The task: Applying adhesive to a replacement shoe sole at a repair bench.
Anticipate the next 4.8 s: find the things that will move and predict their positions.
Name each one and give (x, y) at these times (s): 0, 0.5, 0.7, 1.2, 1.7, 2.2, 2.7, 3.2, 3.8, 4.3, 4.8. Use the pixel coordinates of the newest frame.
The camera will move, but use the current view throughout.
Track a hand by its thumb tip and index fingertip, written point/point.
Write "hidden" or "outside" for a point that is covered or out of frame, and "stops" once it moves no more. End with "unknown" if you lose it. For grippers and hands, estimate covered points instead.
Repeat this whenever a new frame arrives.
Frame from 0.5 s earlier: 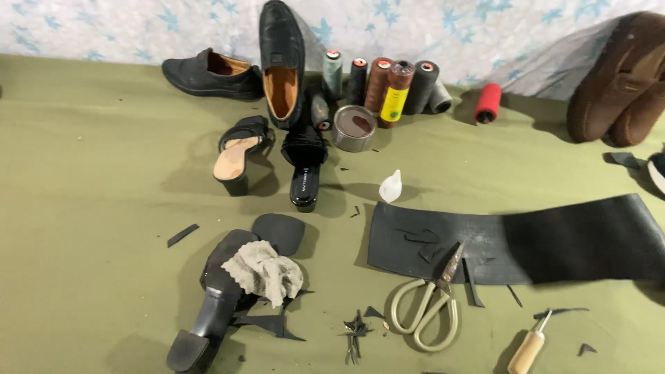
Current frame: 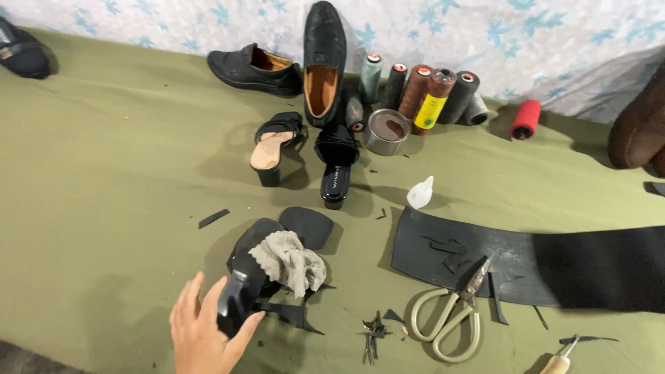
black block-heel sandal with worn sole: (244, 283) (240, 287) (238, 292) (223, 288) (203, 286) (207, 288) (230, 278) (225, 284) (218, 275) (220, 262) (254, 287)
grey cloth rag: (289, 263) (289, 263) (289, 263) (317, 267) (387, 299) stops
scissors with pale handles: (455, 306) (455, 306) (455, 306) (455, 306) (455, 306) (455, 306) (455, 306) (466, 303) (462, 298) (463, 286) (466, 294)
long tapered black rubber offcut: (289, 315) (289, 315) (289, 315) (289, 315) (332, 327) (370, 337) (494, 298) (498, 303) stops
left hand: (258, 316)/(224, 282) (235, 329)/(218, 303) (236, 332)/(217, 303) (217, 325)/(201, 306) (208, 323)/(185, 304) (214, 323)/(186, 307) (286, 329)/(257, 297) (255, 265)/(224, 228) (245, 255)/(220, 231) (210, 242)/(194, 239) (257, 269)/(231, 247)

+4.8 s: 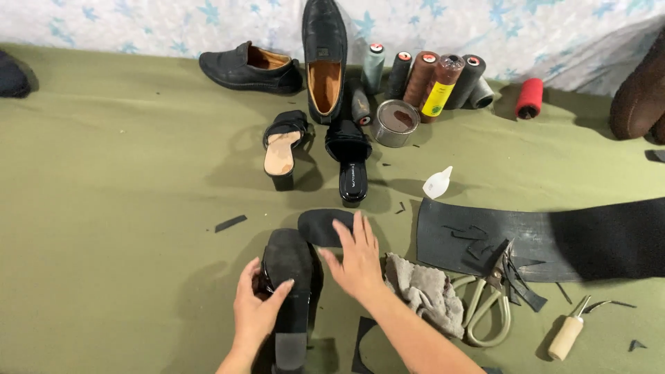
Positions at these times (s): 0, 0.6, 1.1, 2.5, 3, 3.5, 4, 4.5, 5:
black block-heel sandal with worn sole: (290, 301) (297, 305) (309, 293) (378, 290) (338, 274) (301, 279) (299, 280) (301, 281) (307, 279)
grey cloth rag: (426, 294) (426, 294) (426, 294) (426, 294) (426, 294) (469, 292) (448, 302) stops
oval black rubber sole piece: (325, 226) (411, 264) (444, 282) (469, 258) stops
curved black rubber offcut: (362, 343) (362, 343) (362, 343) (362, 343) (362, 343) (362, 343) (359, 350) (358, 310) (511, 256)
left hand: (289, 282)/(257, 261) (282, 269)/(282, 266) (312, 274)/(318, 289) (349, 254)/(395, 274) (302, 252)/(360, 265) (267, 252)/(321, 263) (269, 251)/(316, 264) (277, 248)/(320, 266) (295, 252)/(329, 265)
right hand: (324, 248)/(336, 222) (435, 281)/(443, 296) (468, 294)/(471, 278) (358, 312)/(360, 255) (402, 317)/(399, 286) (433, 270)/(420, 268) outside/(341, 314) (375, 319)/(381, 322) (493, 267)/(519, 238)

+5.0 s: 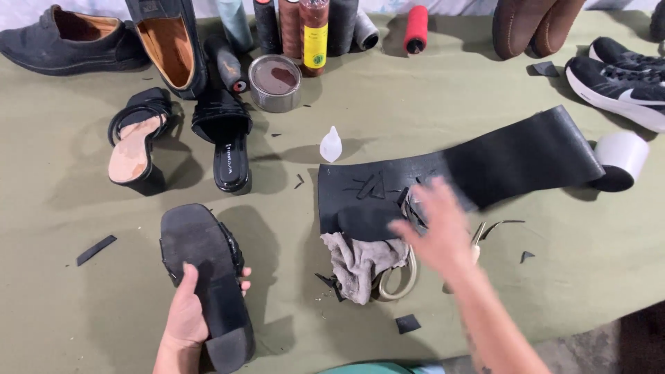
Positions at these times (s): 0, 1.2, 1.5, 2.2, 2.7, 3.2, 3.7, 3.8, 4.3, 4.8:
black block-heel sandal with worn sole: (211, 286) (312, 275) (317, 268) (315, 268) (321, 259) (323, 287) stops
grey cloth rag: (361, 264) (361, 264) (361, 264) (361, 264) (361, 264) (361, 264) (361, 264) (374, 262) (271, 221) (290, 238)
oval black rubber sole piece: (369, 221) (369, 221) (369, 221) (369, 221) (384, 214) (362, 206) (362, 206) (362, 206) (362, 206) (353, 204)
small white glue bottle: (330, 145) (330, 145) (330, 145) (507, 184) (487, 233) (473, 224) (472, 177) stops
left hand: (187, 262)/(236, 262) (326, 285)/(328, 277) (332, 273)/(328, 264) (333, 283)/(295, 298) (391, 260)/(399, 229) (349, 270)/(336, 226) (369, 273)/(358, 237) (370, 281)/(364, 244) (270, 226)/(264, 230) (296, 253)/(284, 237)
right hand: (394, 224)/(415, 188) (299, 259)/(293, 213) (314, 160)/(345, 129) (493, 185)/(498, 170) (469, 236)/(474, 221) (460, 227)/(462, 214) (456, 182)/(470, 182) (454, 185)/(474, 170) (385, 228)/(393, 209) (363, 221)/(380, 211)

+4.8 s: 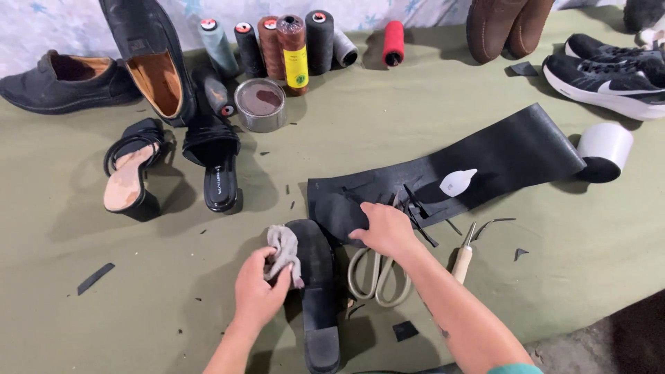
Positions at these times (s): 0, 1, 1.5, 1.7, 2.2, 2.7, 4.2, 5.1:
grey cloth rag: (283, 255) (281, 222) (293, 230) (304, 237) (299, 230) (272, 211) (261, 271) (276, 239)
oval black rubber sole piece: (341, 216) (299, 260) (305, 224) (307, 212) (311, 186) (309, 250) (343, 197) (232, 249)
left hand: (287, 269)/(276, 254) (277, 240)/(276, 233) (293, 246)/(275, 229) (294, 238)/(298, 229) (325, 264)/(317, 234) (261, 216)/(264, 193) (238, 233)/(240, 219) (219, 241)/(238, 222)
right hand: (351, 233)/(368, 221) (301, 263)/(310, 271) unknown

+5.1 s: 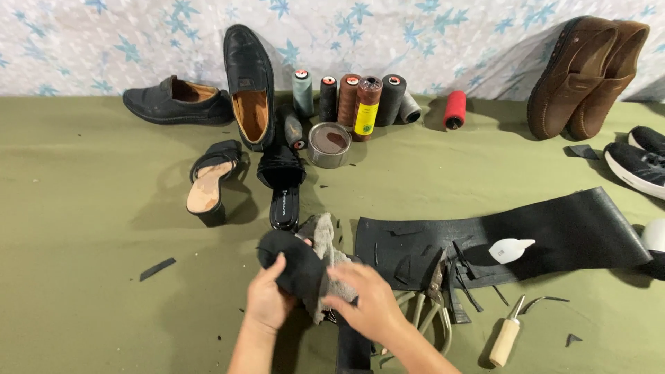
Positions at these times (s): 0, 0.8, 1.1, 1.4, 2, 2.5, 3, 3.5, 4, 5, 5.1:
grey cloth rag: (330, 265) (283, 292) (282, 298) (321, 269) (304, 261) (285, 278) (330, 240) (298, 265) (310, 251) (303, 307) (310, 320)
oval black rubber sole piece: (292, 265) (280, 254) (292, 261) (306, 288) (308, 293) (300, 263) (307, 274) (298, 269) (300, 269) (309, 273) (307, 273)
left hand: (283, 255)/(301, 242) (241, 252)/(295, 238) (272, 260)/(315, 251) (295, 261)/(332, 263) (288, 260)/(338, 271) (281, 258)/(321, 252) (277, 256)/(322, 251) (282, 259)/(310, 250) (286, 259)/(316, 247) (287, 264)/(313, 248) (283, 264)/(312, 248)
right hand: (322, 300)/(327, 270) (274, 288)/(277, 268) (278, 278)/(279, 246) (327, 227)/(321, 234) (300, 255)/(307, 248) (283, 290)/(288, 257) (328, 244)/(330, 220) (312, 265)/(299, 243) (313, 251)/(317, 245) (308, 313)/(312, 305) (305, 315)/(312, 307)

